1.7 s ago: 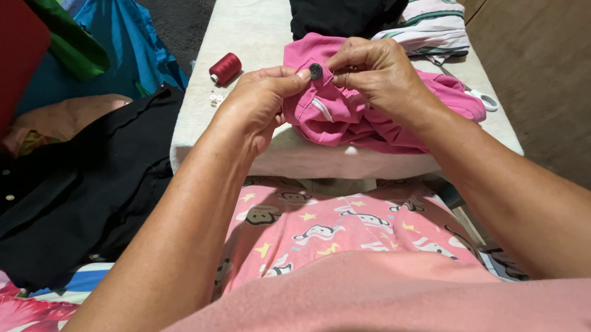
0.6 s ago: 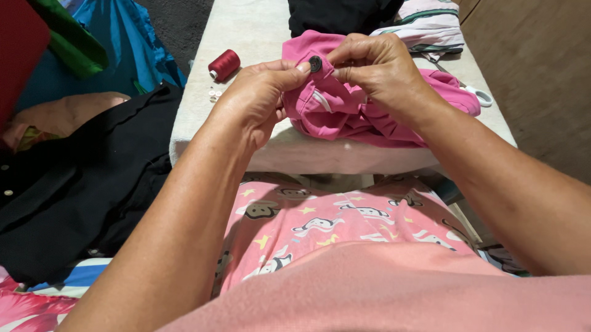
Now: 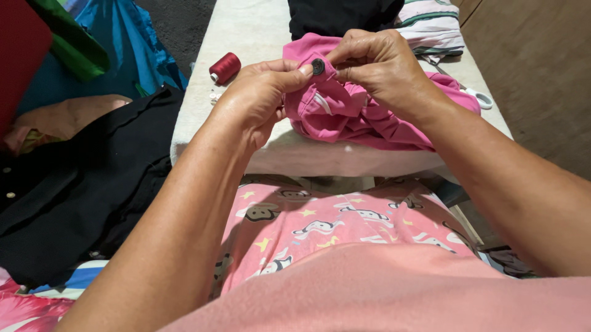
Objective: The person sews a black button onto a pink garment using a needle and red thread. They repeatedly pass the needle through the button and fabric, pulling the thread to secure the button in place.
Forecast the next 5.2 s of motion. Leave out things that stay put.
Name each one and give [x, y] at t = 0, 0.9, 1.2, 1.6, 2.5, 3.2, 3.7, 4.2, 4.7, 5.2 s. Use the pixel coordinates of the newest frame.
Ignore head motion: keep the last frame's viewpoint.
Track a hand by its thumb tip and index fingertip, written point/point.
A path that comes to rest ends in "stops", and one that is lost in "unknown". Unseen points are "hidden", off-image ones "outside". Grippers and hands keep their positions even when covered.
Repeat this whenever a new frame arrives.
pink garment: [347, 107] [348, 106] [349, 107] [348, 105] [347, 106] [346, 107] [362, 94] stops
black button: [318, 66] [317, 59] [317, 59] [317, 62] [316, 61] [311, 72] [308, 80] [294, 97] [295, 110] [297, 110]
left hand: [310, 69]/[316, 74] [307, 64]/[312, 66] [307, 65]/[312, 65] [307, 64]/[311, 68] [307, 63]/[313, 68] [308, 65]/[310, 71] [299, 81]/[299, 89] [288, 97]/[289, 103] [289, 110]/[289, 115] [292, 110]/[292, 116]
right hand: [332, 78]/[324, 67] [335, 73]/[326, 63] [333, 75]/[324, 63] [333, 74]/[322, 63] [333, 76]/[324, 60] [321, 58]/[323, 53] outside outside outside outside

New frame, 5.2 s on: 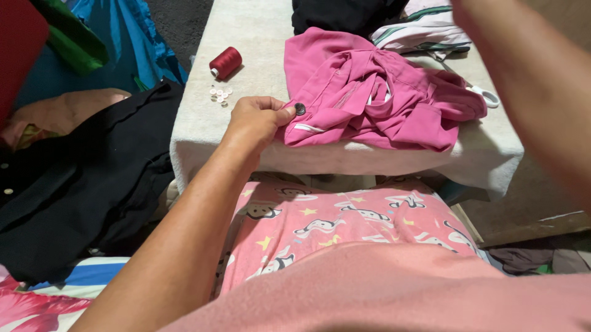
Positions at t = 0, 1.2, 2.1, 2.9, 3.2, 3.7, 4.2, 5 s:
pink garment: [369, 94] [403, 88] [401, 89] [403, 91] [404, 92] [362, 115] [352, 113] [365, 95]
black button: [299, 109] [302, 93] [307, 100] [305, 94] [305, 92] [320, 85] [328, 83] [309, 95]
left hand: [294, 109]/[294, 114] [297, 92]/[296, 100] [302, 96]/[300, 106] [306, 96]/[301, 103] [301, 91]/[298, 99] [315, 86]/[313, 87] [321, 83]/[320, 84] [303, 96]/[307, 98]
right hand: outside [327, 91]/[326, 86] [328, 104]/[327, 95] [323, 92]/[322, 91] [323, 86]/[319, 65] [325, 74]/[325, 86] [335, 50]/[338, 52] outside

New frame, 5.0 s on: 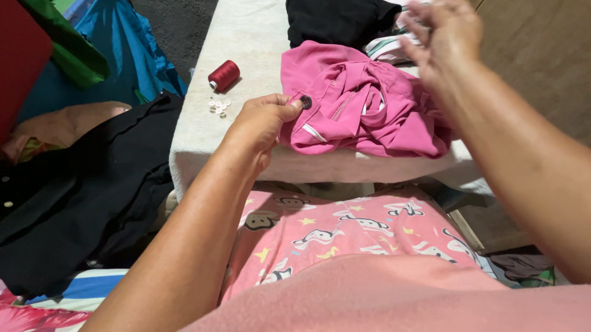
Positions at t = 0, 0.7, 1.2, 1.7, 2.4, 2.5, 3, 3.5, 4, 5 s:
pink garment: [360, 101] [346, 107] [345, 109] [353, 112] [350, 116] stops
black button: [306, 102] [304, 98] [311, 100] [310, 99] [305, 92] [305, 91] stops
left hand: [300, 103]/[304, 105] [298, 99]/[300, 103] [302, 102]/[304, 107] [304, 101]/[304, 105] [299, 93]/[299, 96] [299, 94]/[299, 96] [300, 93]/[306, 94] stops
right hand: [428, 6]/[430, 4] [350, 49]/[360, 44] [351, 41]/[361, 33] [330, 77]/[322, 76] [319, 94]/[314, 94] [321, 94]/[316, 94] [319, 93]/[315, 89] [317, 91]/[311, 89] [323, 90]/[318, 86] [324, 94]/[317, 90]

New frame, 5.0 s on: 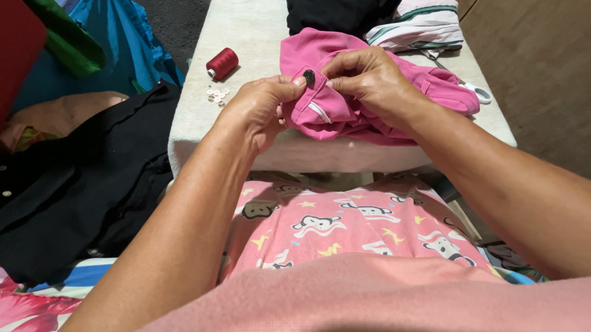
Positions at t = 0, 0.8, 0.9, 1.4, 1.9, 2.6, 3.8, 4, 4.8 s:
black button: [308, 78] [309, 76] [309, 76] [308, 75] [310, 75] [312, 76] [318, 80] [320, 84] [311, 72]
needle with red thread: hidden hidden hidden hidden hidden hidden [337, 7] [326, 15] hidden
right hand: [325, 84]/[319, 80] [325, 83]/[318, 77] [324, 84]/[317, 78] [327, 84]/[318, 78] [324, 82]/[315, 76] [326, 82]/[319, 76] [339, 21]/[340, 25] [329, 27]/[332, 32] [329, 78]/[322, 75]

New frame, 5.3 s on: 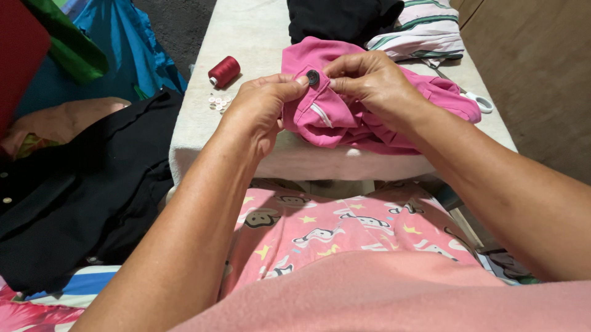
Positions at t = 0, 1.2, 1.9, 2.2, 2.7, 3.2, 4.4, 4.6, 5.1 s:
right hand: [328, 83]/[319, 81] [328, 84]/[321, 81] [327, 87]/[319, 82] [326, 84]/[318, 82] [330, 80]/[321, 77] [327, 79]/[317, 73] [328, 74]/[320, 69] stops

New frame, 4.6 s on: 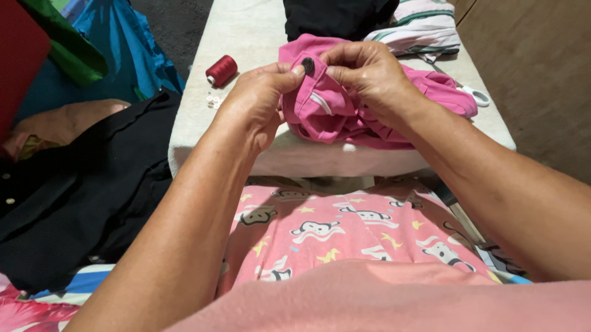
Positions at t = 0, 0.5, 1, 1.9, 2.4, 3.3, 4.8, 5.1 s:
left hand: [301, 69]/[309, 69] [301, 70]/[307, 73] [304, 72]/[311, 73] [302, 66]/[312, 66] [302, 63]/[309, 64] [301, 65]/[307, 66] [298, 78]/[300, 69] [290, 83]/[285, 63]

